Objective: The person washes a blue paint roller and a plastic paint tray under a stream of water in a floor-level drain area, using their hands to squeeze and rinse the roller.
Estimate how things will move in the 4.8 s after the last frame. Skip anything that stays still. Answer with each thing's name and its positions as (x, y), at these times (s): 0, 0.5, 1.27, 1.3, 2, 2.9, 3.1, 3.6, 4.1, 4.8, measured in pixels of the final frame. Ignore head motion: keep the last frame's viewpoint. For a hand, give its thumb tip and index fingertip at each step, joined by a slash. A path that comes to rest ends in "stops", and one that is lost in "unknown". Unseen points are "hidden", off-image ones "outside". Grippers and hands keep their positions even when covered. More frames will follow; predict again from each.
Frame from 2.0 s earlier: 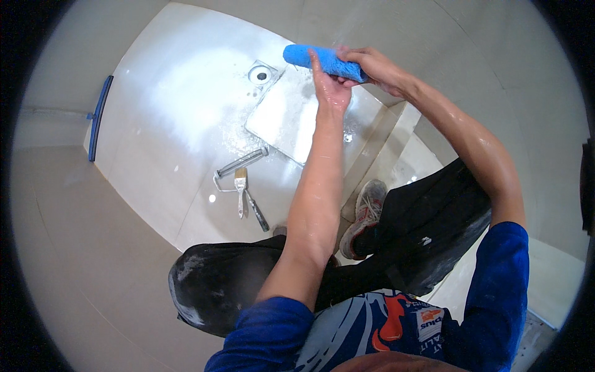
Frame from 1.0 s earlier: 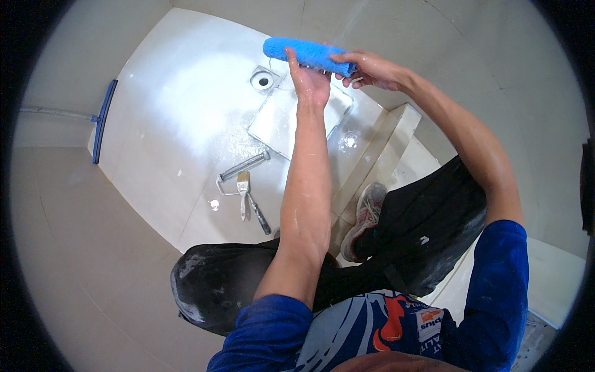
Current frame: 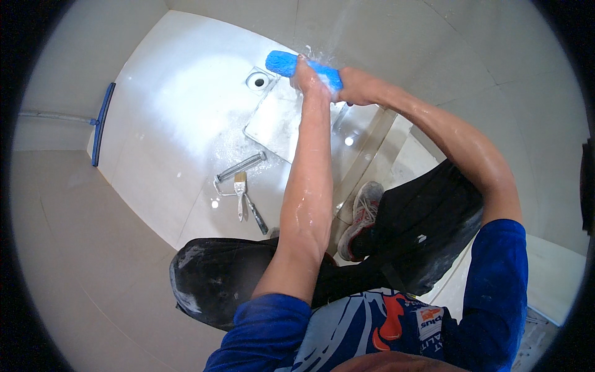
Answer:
blue paint roller sleeve: (309, 71) (299, 59) (325, 68) (326, 69) (358, 80) (343, 78) (348, 75) (355, 76) (341, 81) (331, 70)
left hand: (301, 54)/(308, 59) (292, 44)/(297, 53) (253, 61)/(286, 43) (252, 62)/(285, 43) (285, 48)/(320, 45) (272, 64)/(299, 55) (280, 56)/(306, 53) (280, 63)/(305, 62) (274, 74)/(297, 68) (303, 48)/(306, 58)
right hand: (335, 100)/(344, 96) (329, 87)/(339, 72) (351, 84)/(355, 89) (354, 85)/(357, 90) (390, 110)/(374, 88) (368, 106)/(365, 77) (370, 95)/(369, 83) (381, 93)/(380, 91) (371, 103)/(370, 92) (358, 90)/(355, 70)

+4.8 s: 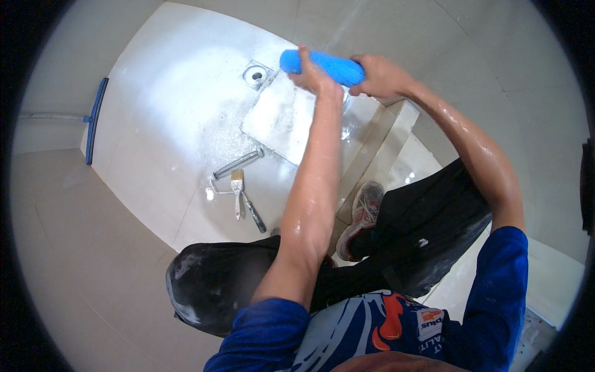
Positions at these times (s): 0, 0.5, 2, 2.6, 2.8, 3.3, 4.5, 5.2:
blue paint roller sleeve: (329, 68) (325, 65) (317, 81) (295, 97) (298, 106) (294, 115) (296, 112) (284, 137)
left hand: (300, 45)/(302, 55) (306, 36)/(310, 41) (287, 60)/(316, 62) (292, 88)/(286, 100) (290, 95)/(288, 106) (304, 114)/(294, 122) (300, 104)/(286, 117) (294, 152)/(283, 153)
right hand: (358, 90)/(354, 68) (344, 92)/(343, 86) (320, 77)/(326, 100) (297, 91)/(290, 101) (289, 92)/(286, 99) (284, 92)/(283, 97) (295, 77)/(289, 83) (276, 110)/(282, 114)

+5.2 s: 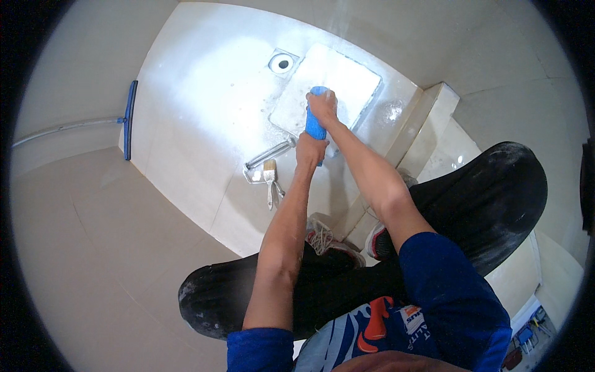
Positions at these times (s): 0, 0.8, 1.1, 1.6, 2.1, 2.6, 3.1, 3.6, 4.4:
blue paint roller sleeve: (316, 125) (314, 118) (316, 119) (318, 103) (322, 97) (305, 103) (249, 143) (217, 215) (225, 217)
left hand: (326, 142)/(316, 142) (322, 133)/(322, 135) (327, 132)/(325, 135) (310, 122)/(304, 115) (296, 134)/(293, 100) (304, 130)/(283, 109) (247, 156)/(242, 146) (220, 225)/(212, 219) (227, 217)/(212, 217)
right hand: (306, 96)/(314, 99) (311, 87)/(304, 91) (308, 91)/(309, 94) (318, 80)/(325, 83) (342, 68)/(334, 72) (328, 60)/(321, 63) (307, 90)/(312, 82) (324, 99)/(324, 100) (338, 96)/(342, 97)

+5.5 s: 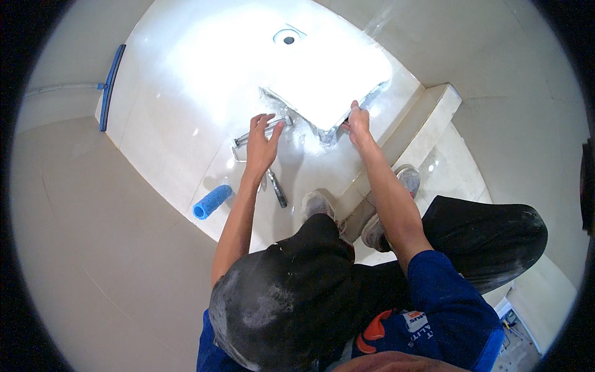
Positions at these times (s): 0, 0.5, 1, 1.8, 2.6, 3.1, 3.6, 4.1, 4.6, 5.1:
paint-covered plastic tray: (327, 82) (327, 71) (323, 64) (343, 31) (311, 73) (307, 71) (303, 73) (313, 80) (310, 75) (306, 73)
left hand: (283, 123)/(274, 116) (300, 105)/(289, 94) (313, 83)/(296, 72) (358, 36)/(354, 25) (275, 81)/(267, 72) (274, 92)/(258, 72) (276, 87)/(258, 69) (285, 91)/(268, 70) (281, 98)/(264, 71) (275, 96)/(259, 71)
right hand: (354, 101)/(345, 107) (353, 94)/(345, 98) (348, 91)/(339, 92) (365, 66)/(354, 73) (320, 91)/(312, 100) (347, 88)/(351, 106) (373, 61)/(370, 56) (444, 13)/(443, 10) unknown

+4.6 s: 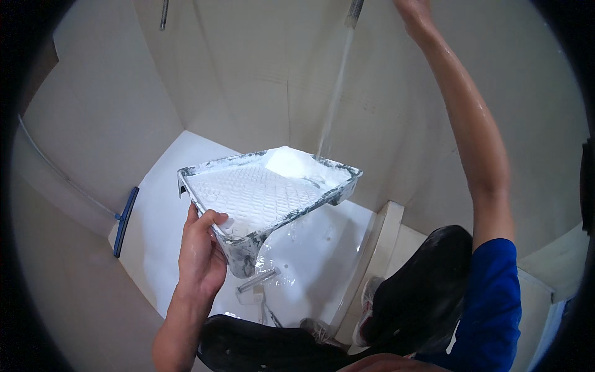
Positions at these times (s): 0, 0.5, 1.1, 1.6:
right hand: outside outside (323, 174)/(319, 173) (319, 180)/(306, 175)

